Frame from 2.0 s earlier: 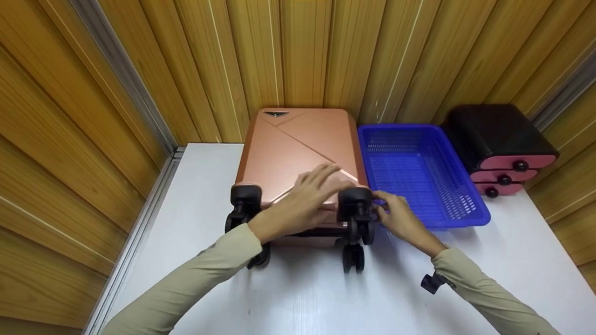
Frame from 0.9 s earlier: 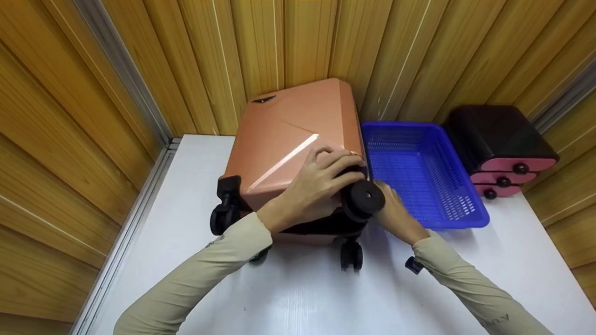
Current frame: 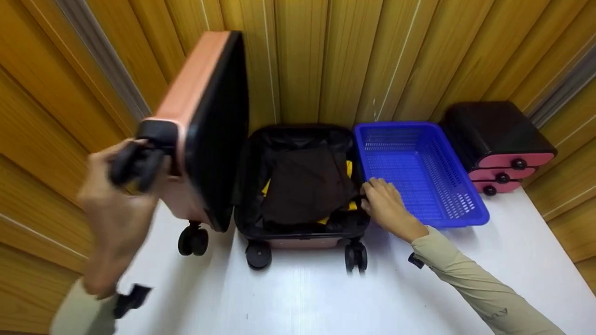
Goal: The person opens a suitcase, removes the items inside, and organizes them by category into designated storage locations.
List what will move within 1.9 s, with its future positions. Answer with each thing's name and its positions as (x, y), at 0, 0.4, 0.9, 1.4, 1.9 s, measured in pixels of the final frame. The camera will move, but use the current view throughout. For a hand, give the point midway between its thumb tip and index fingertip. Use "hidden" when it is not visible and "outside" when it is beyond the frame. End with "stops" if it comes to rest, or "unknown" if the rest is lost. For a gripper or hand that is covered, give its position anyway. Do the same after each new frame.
rose-gold suitcase lid: hidden (165, 147) (178, 185) (181, 185) (188, 185)

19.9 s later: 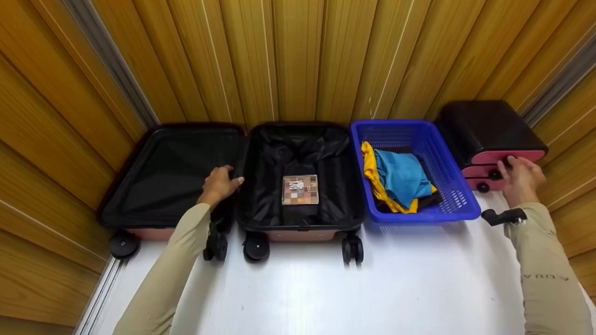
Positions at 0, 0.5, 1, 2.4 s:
pink drawer with black knob: (508, 157) (513, 164) (519, 170) (514, 171)

